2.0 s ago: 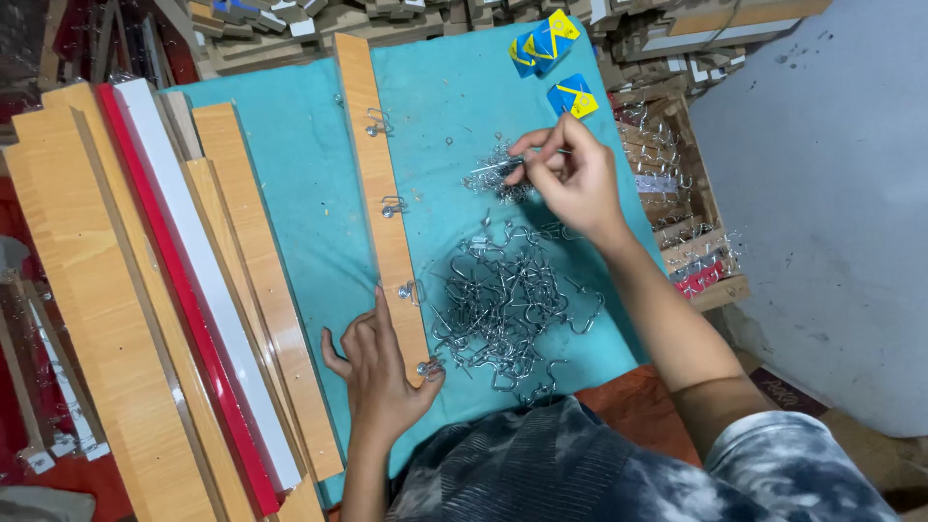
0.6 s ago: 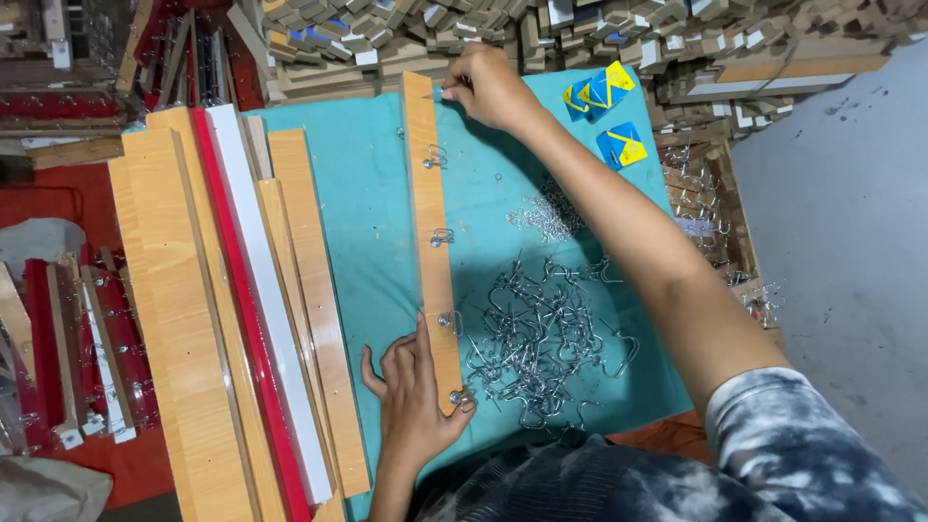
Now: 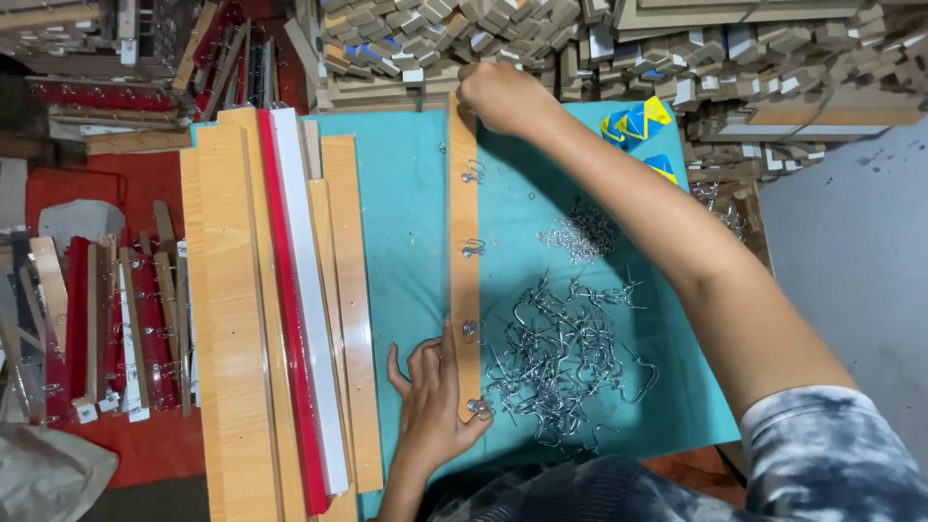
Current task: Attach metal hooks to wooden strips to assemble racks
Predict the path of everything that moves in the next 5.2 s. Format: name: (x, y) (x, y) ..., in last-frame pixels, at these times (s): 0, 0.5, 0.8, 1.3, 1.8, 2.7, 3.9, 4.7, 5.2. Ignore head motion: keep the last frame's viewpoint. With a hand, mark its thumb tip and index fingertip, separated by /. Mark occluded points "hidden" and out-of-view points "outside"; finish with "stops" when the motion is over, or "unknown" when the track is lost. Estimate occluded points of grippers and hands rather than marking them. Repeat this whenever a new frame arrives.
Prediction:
wooden strip with metal hooks: (464, 249) (458, 250) (479, 259) (703, 312) (850, 299) (758, 290) (734, 282) (740, 301) (740, 301)
plain wooden strip: (235, 312) (235, 312) (235, 312) (235, 312) (235, 312) (235, 312) (235, 312) (235, 312) (246, 289)
metal hook: (475, 113) (471, 115) (530, 106) outside outside hidden hidden hidden hidden
left hand: (484, 403)/(448, 324) (475, 407)/(440, 324) (483, 437)/(448, 352) (636, 490)/(608, 368) (802, 340)/(831, 306) (730, 317)/(703, 285) (727, 296)/(703, 262) (386, 383)/(361, 345) (284, 412)/(217, 385)
right hand: (493, 97)/(486, 110) (467, 122)/(462, 97) (542, 77)/(502, 105) (907, 215)/(864, 214) (927, 310)/(866, 299) (790, 327)/(768, 331) (778, 301)/(775, 289) (545, 359)/(534, 357) (477, 380)/(463, 374)

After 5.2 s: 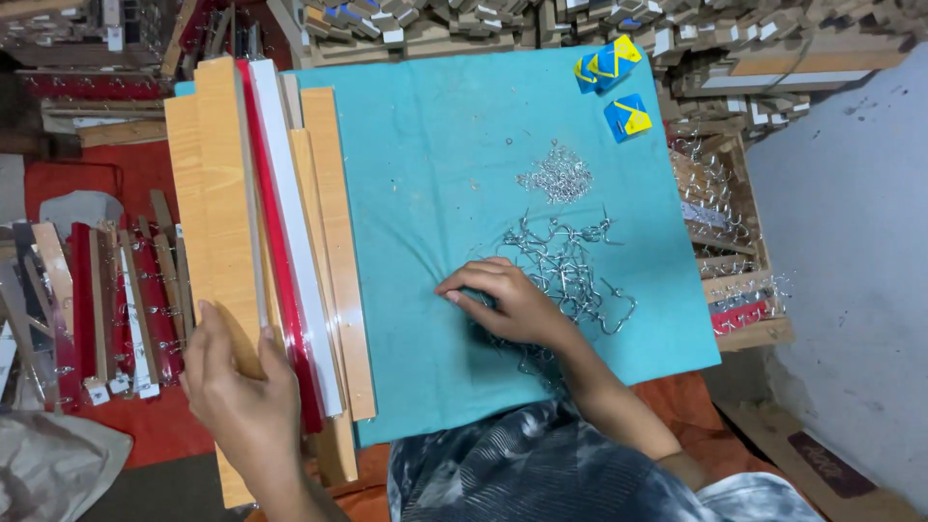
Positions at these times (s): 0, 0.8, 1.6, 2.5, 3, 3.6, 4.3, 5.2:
plain wooden strip: (229, 232) (494, 157) (533, 44) (435, 185) (453, 195) (457, 202) (450, 205) (449, 209)
small metal screw eye: hidden hidden hidden hidden hidden (549, 189) (519, 154) (443, 103)
left hand: (267, 331)/(200, 302) (450, 307)/(424, 252) (421, 268)/(374, 220) (433, 321)/(440, 270) (474, 345)/(471, 284) (485, 296)/(465, 234) (460, 175)/(435, 132) (456, 183)/(432, 129)
right hand: (450, 298)/(437, 295) (493, 183)/(507, 144) (543, 61)/(560, 47) (489, 208)/(468, 190) (557, 188)/(556, 176) (552, 192)/(551, 185) (529, 156)/(521, 150) (447, 100)/(447, 99)

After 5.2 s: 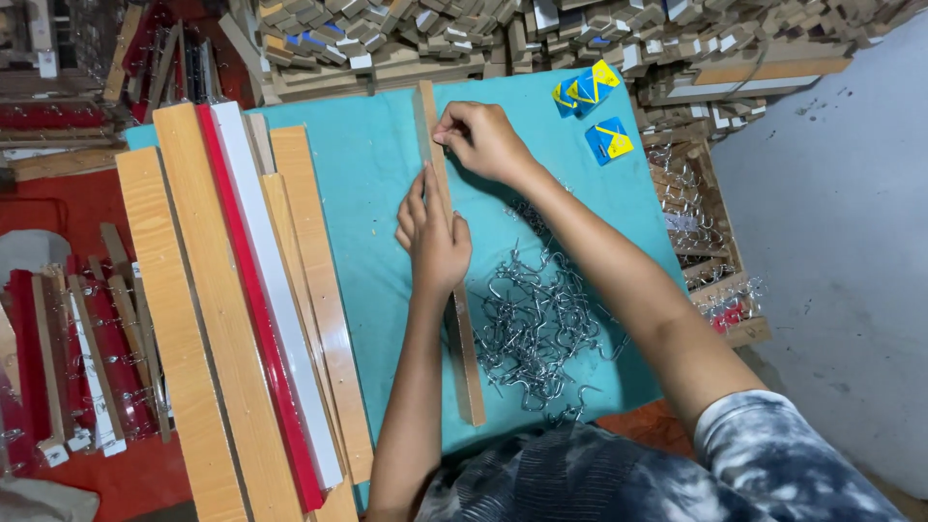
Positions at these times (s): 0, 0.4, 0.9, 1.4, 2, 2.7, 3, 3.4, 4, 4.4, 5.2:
right hand: (439, 135)/(439, 134) (439, 152)/(439, 134) (426, 150)/(426, 139) (425, 136)/(435, 137) (433, 146)/(427, 138) (432, 141)/(430, 138) (430, 141)/(436, 141) (433, 143)/(420, 129) (428, 143)/(434, 144) (430, 148)/(424, 140) (426, 145)/(423, 138)

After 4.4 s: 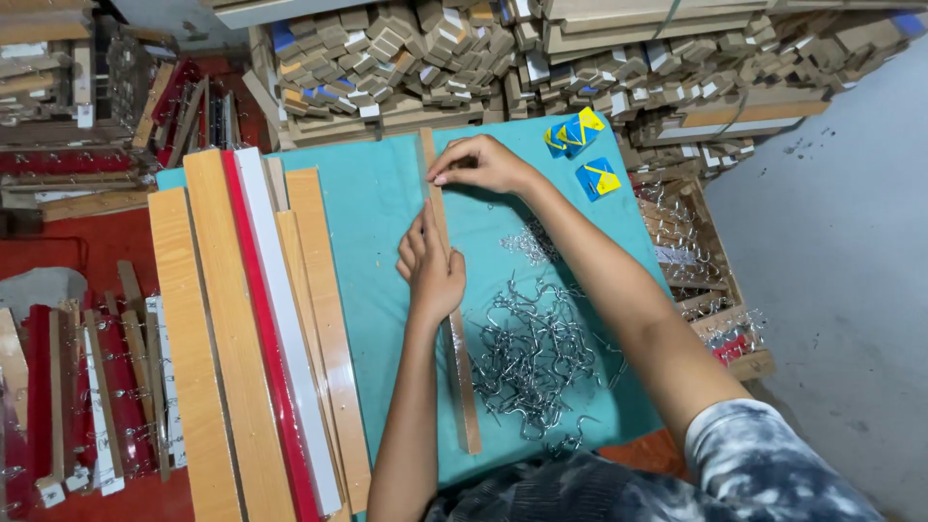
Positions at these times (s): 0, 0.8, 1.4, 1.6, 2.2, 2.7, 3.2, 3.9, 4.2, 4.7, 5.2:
right hand: (431, 185)/(426, 178) (428, 182)/(425, 176) (427, 183)/(422, 172) (426, 185)/(425, 179) (429, 185)/(423, 178) (430, 183)/(440, 179) (431, 184)/(447, 185) (432, 184)/(444, 184) (433, 187)/(431, 177) (435, 186)/(447, 185) (481, 168)/(484, 189)

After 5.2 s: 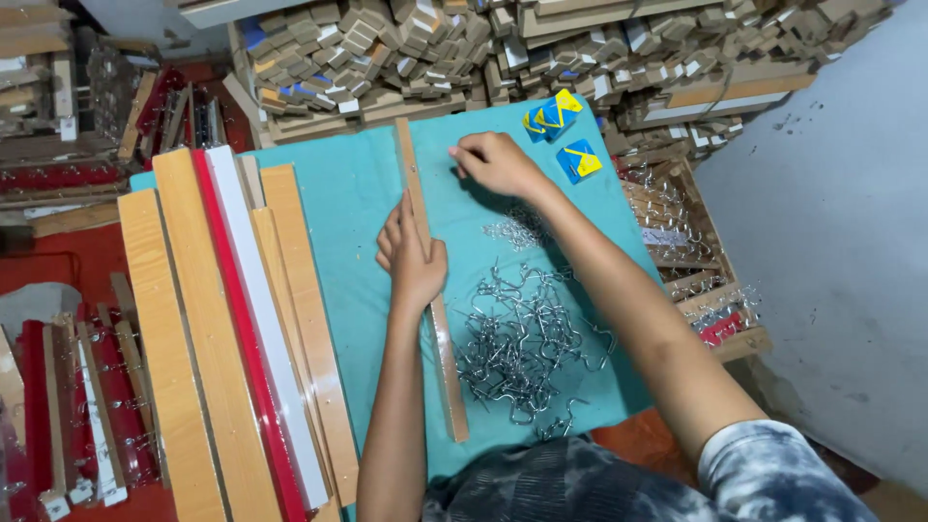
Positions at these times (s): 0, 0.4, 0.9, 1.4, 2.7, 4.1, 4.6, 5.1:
plain wooden strip: (431, 273) (410, 257) (408, 240) (425, 242) (423, 254) (419, 249) stops
small metal screw eye: (410, 168) (387, 151) (391, 139) (407, 144) (396, 140) (395, 140) (396, 137) (389, 135)
small metal screw eye: hidden hidden (515, 200) (511, 210) (442, 331) stops
left hand: (435, 246)/(404, 193) (409, 229)/(382, 182) (414, 208)/(381, 166) (452, 323)/(422, 268) (461, 370)/(426, 315) stops
right hand: (456, 153)/(460, 174) (536, 201)/(536, 197) (519, 206)/(514, 194) (515, 212)/(512, 206) (441, 328)/(448, 326) (440, 342)/(446, 327) (440, 332)/(458, 340) (440, 336)/(436, 335)

